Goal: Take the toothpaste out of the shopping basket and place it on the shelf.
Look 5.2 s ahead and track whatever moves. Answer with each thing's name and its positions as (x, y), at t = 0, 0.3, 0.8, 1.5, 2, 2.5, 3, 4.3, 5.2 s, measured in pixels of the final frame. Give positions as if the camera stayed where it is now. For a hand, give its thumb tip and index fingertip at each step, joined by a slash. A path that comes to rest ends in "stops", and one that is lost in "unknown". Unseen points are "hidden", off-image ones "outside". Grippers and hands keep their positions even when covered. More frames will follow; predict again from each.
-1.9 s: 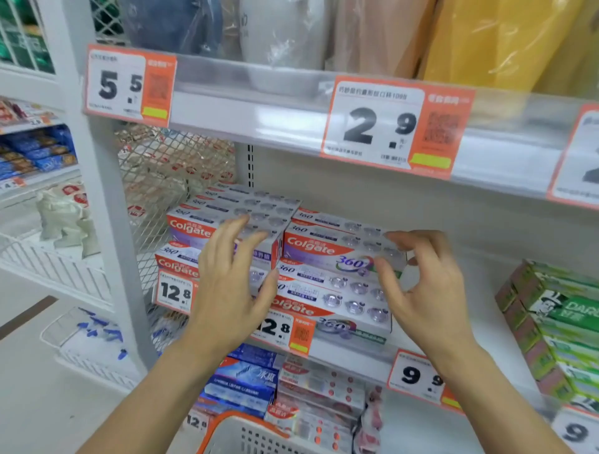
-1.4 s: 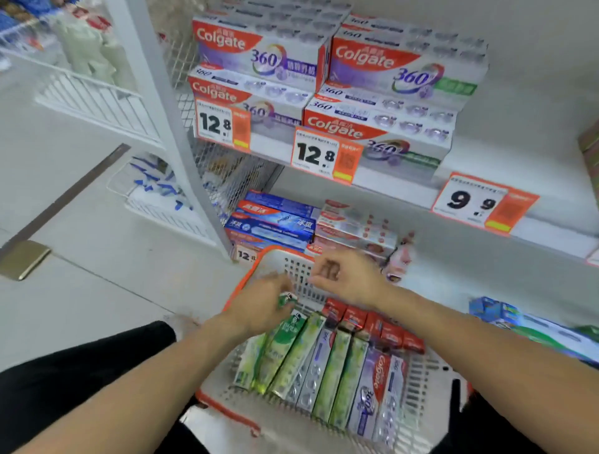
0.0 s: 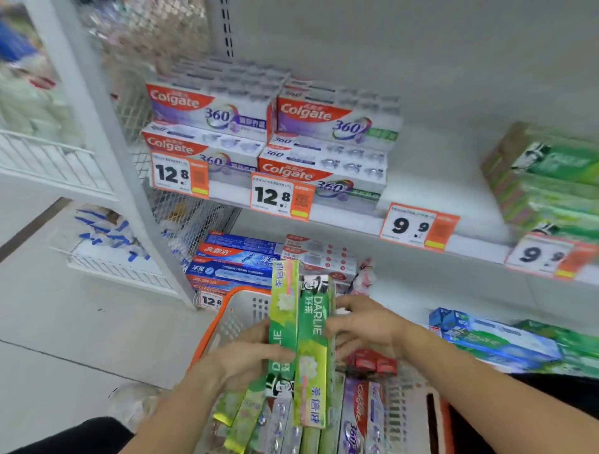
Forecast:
green Darlie toothpaste box: (314, 351) (363, 331) (560, 271) (576, 187) (596, 169) stops
green Darlie toothpaste box: (283, 328) (314, 314) (475, 239) (503, 204) (540, 225) outside (585, 200) outside outside
green Darlie toothpaste box: (247, 417) (247, 417) (247, 417) (247, 417) (247, 417) (247, 417) (247, 417) (247, 417) (265, 406)
green Darlie toothpaste box: (228, 404) (228, 404) (228, 404) (228, 404) (228, 404) (228, 404) (228, 404) (228, 404) (252, 383)
left hand: (295, 367)/(296, 331) (358, 346)/(343, 311) (543, 278)/(504, 244) (547, 214)/(511, 202) (545, 255)/(543, 220) (574, 188)/(569, 141) (563, 194)/(572, 156) (320, 328)/(311, 321) (235, 428)/(237, 414)
right hand: (322, 339)/(322, 317) (360, 311)/(358, 296) (571, 282)/(555, 234) outside/(583, 170) outside outside outside (357, 289)/(353, 276) (265, 379)/(280, 350)

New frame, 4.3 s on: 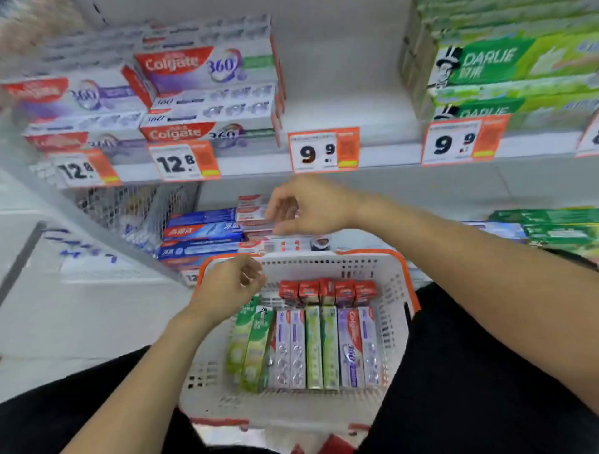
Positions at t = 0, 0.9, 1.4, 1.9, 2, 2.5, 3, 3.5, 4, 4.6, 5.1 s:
green Darlie toothpaste box: (257, 348) (262, 353) (264, 341) (310, 285) (307, 284) (317, 293) (340, 211) (409, 130) (523, 44) (522, 77) (533, 69)
green Darlie toothpaste box: (241, 337) (244, 340) (251, 346) (267, 298) (266, 286) (285, 270) (289, 210) (341, 139) (364, 112) (376, 112) (383, 86)
left hand: (267, 276)/(259, 273) (237, 378)/(239, 367) (259, 364)/(247, 367) (279, 333)/(286, 307) (275, 327)/(288, 297) (312, 320)/(311, 281) (337, 251)/(323, 220) (399, 169)/(373, 152) (398, 133)/(379, 136) (418, 136)/(390, 128) (416, 113)/(375, 89)
right hand: (277, 231)/(273, 220) (255, 333)/(266, 305) (259, 331)/(264, 300) (302, 242)/(296, 225) (304, 229)/(303, 226) (312, 215)/(325, 237) (325, 193)/(316, 181) (407, 130)/(388, 90) (527, 69)/(524, 14) (523, 98)/(498, 43) (408, 112)/(382, 114)

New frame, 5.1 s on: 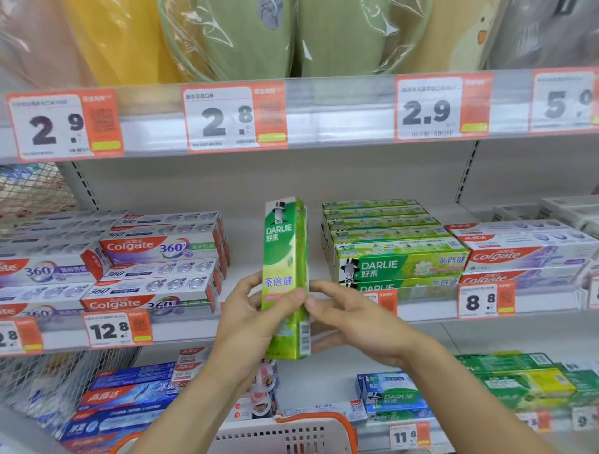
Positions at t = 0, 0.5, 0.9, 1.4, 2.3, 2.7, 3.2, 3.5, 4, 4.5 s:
green Darlie toothpaste box: (285, 278) (275, 257) (341, 232) (378, 213) (376, 208) stops
left hand: (310, 300)/(286, 274) (266, 234)/(258, 233) (294, 236)/(282, 222) (337, 213)/(345, 202) (279, 296)/(282, 297) outside outside outside outside outside
right hand: (303, 300)/(289, 295) (320, 288)/(332, 269) (387, 249)/(407, 208) (430, 220)/(432, 190) (349, 276)/(347, 264) outside outside outside outside outside

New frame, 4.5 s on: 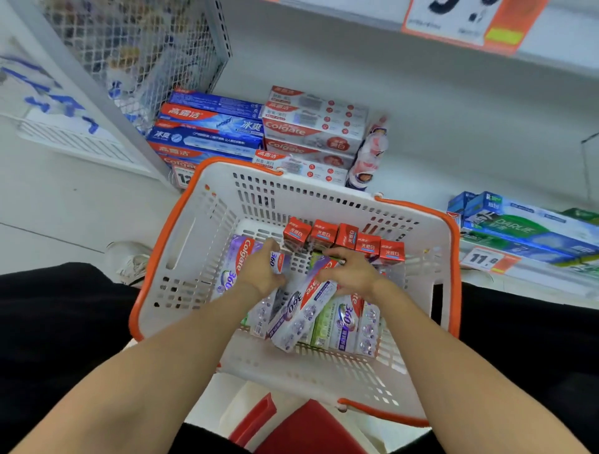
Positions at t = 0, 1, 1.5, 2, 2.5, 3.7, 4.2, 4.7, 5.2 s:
Colgate 360 box with purple label: (304, 302) (292, 94) outside hidden outside outside stops
Colgate 360 box with purple label: (267, 295) (216, 137) outside (138, 15) (64, 25) outside outside outside outside
left hand: (282, 281)/(278, 257) (265, 59)/(262, 48) outside outside outside outside unknown
right hand: (315, 277)/(320, 253) (284, 126)/(283, 109) outside unknown

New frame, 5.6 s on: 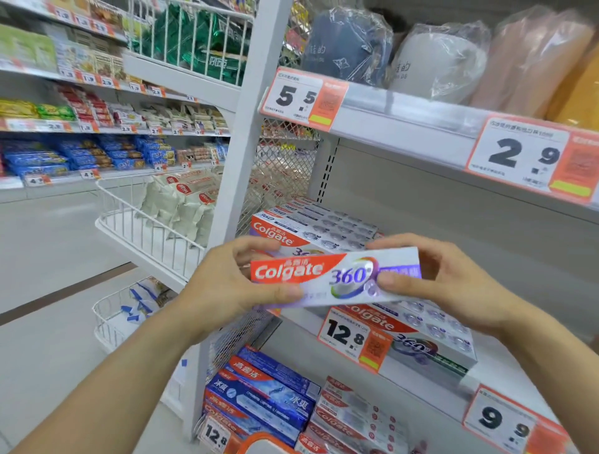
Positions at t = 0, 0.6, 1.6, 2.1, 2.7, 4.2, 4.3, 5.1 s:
Colgate 360 box with purple label: (335, 278) (326, 207) (339, 215) stops
Colgate 360 box with green label: hidden hidden outside outside outside (464, 273) (443, 279) (447, 280)
Colgate 360 box with green label: hidden hidden outside outside outside (354, 342) (356, 349) (383, 348)
left hand: (298, 294)/(282, 250) (320, 285)/(328, 237) (354, 382)/(348, 386) outside outside (387, 350)/(348, 317) (388, 356)/(351, 324) (392, 370)/(374, 327)
right hand: (383, 282)/(371, 245) (349, 229)/(351, 200) (390, 378)/(394, 378) outside outside (486, 291)/(482, 265) (471, 291)/(465, 267) (449, 302)/(446, 267)

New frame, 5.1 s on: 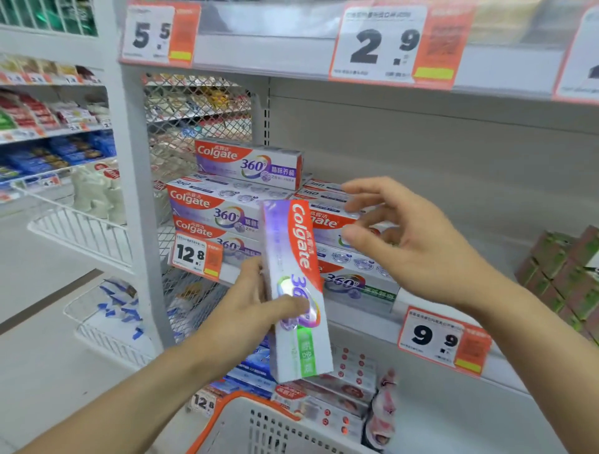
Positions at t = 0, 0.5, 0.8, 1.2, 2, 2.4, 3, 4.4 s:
Colgate 360 box with green label: (298, 289) (294, 249) (308, 205) (345, 227) (344, 244) (348, 244) hidden hidden
left hand: (307, 309)/(293, 271) (313, 266)/(290, 211) (335, 237)/(313, 193) (286, 239)/(265, 168) (282, 239)/(292, 193) (296, 251)/(294, 200) outside outside
right hand: (342, 229)/(339, 193) (314, 278)/(306, 200) (337, 218)/(328, 157) (341, 222)/(336, 204) (381, 281)/(366, 207) (399, 259)/(404, 207) outside outside

